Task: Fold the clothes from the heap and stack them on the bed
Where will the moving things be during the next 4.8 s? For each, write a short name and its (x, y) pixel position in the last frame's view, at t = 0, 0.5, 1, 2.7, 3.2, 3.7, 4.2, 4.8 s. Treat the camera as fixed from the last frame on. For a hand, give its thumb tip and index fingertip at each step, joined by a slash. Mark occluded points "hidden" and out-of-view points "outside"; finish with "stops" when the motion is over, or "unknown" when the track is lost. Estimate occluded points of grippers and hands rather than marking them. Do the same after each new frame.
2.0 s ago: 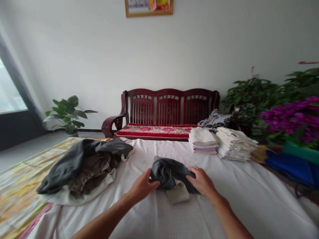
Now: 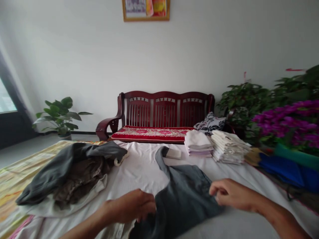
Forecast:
gray leggings with cream cuffs: (182, 194) (183, 194) (187, 181) (197, 180) (194, 183) (192, 184) (189, 187) (189, 187)
left hand: (154, 203)/(154, 214) (164, 155)/(164, 151) unknown
right hand: (216, 194)/(210, 192) (194, 173)/(195, 174) (210, 165)/(208, 165) (221, 164)/(220, 160) (219, 173)/(216, 169) (222, 177)/(227, 170) (229, 185)/(229, 177) (217, 169)/(221, 165)

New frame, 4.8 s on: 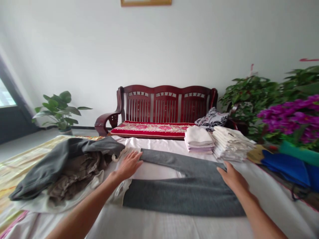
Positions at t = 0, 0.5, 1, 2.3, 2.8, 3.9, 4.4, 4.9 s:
left hand: (141, 162)/(142, 154) (145, 160)/(144, 155) (165, 168)/(165, 160) (142, 153)/(141, 148) (144, 156)/(143, 149) (178, 183)/(184, 180) (176, 186)/(182, 177) (176, 186)/(182, 177)
right hand: (217, 166)/(222, 162) (207, 166)/(203, 160) (186, 179)/(182, 175) (189, 178)/(184, 180) (182, 165)/(180, 158) (182, 209)/(181, 205) (186, 213)/(188, 217) (186, 216)/(188, 222)

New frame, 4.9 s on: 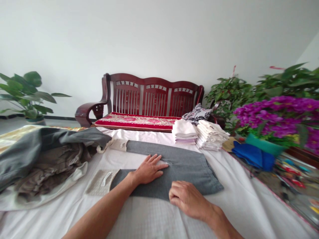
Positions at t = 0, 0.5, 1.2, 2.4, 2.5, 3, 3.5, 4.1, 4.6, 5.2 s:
left hand: (162, 173)/(168, 165) (169, 184)/(174, 174) (152, 198)/(161, 180) (171, 162)/(172, 163) (170, 161)/(170, 162) (168, 176)/(172, 167) (154, 210)/(165, 190) (137, 182)/(140, 167) (129, 184)/(133, 169) (144, 151)/(144, 146)
right hand: (170, 198)/(172, 202) (175, 183)/(173, 188) (192, 172)/(196, 162) (178, 177)/(171, 178) (178, 178)/(171, 179) (180, 173)/(177, 164) (175, 184)/(170, 184) (164, 183)/(162, 168) (194, 179)/(193, 167) (165, 153)/(163, 148)

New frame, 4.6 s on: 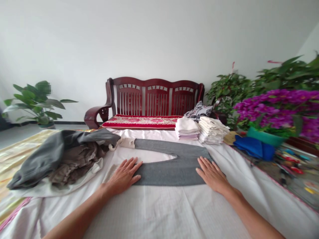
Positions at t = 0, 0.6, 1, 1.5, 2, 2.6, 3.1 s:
left hand: (140, 176)/(143, 163) (151, 147)/(150, 143) (142, 145)/(141, 140) (146, 146)/(149, 144) stops
right hand: (198, 171)/(197, 160) (170, 149)/(168, 144) (181, 149)/(181, 143) (176, 151)/(172, 149) (180, 154)/(177, 156) (180, 154)/(179, 157) (181, 154)/(180, 157)

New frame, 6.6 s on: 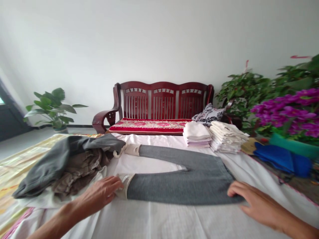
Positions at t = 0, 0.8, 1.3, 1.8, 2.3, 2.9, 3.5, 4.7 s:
gray leggings with cream cuffs: (183, 177) (176, 157) (175, 156) (176, 156) (175, 150) (175, 168) (175, 168) (169, 169)
left hand: (110, 192)/(121, 192) (129, 144)/(129, 147) (134, 143)/(133, 145) (133, 145)/(135, 144) (130, 139)/(131, 137) (119, 167)/(124, 167) (131, 170)/(138, 171) (192, 177)/(193, 166)
right hand: (246, 203)/(231, 196) (220, 154)/(217, 154) (209, 151)/(210, 154) (214, 158)/(214, 158) (224, 150)/(223, 148) (244, 181)/(235, 176) (219, 178)/(216, 179) (193, 167)/(191, 157)

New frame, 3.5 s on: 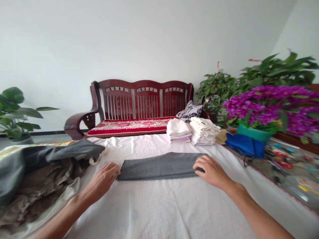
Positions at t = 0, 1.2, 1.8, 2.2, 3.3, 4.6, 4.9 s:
gray leggings with cream cuffs: (157, 167) (153, 169) (168, 168) (171, 169) (170, 168) (165, 167) (160, 166)
left hand: (110, 177)/(118, 176) (174, 173)/(176, 162) (165, 156)/(167, 156) (173, 156)/(169, 159) (168, 155)/(169, 154) (153, 178)/(156, 164) (132, 179)/(136, 166)
right hand: (198, 170)/(195, 171) (175, 163)/(174, 153) (195, 160)/(193, 154) stops

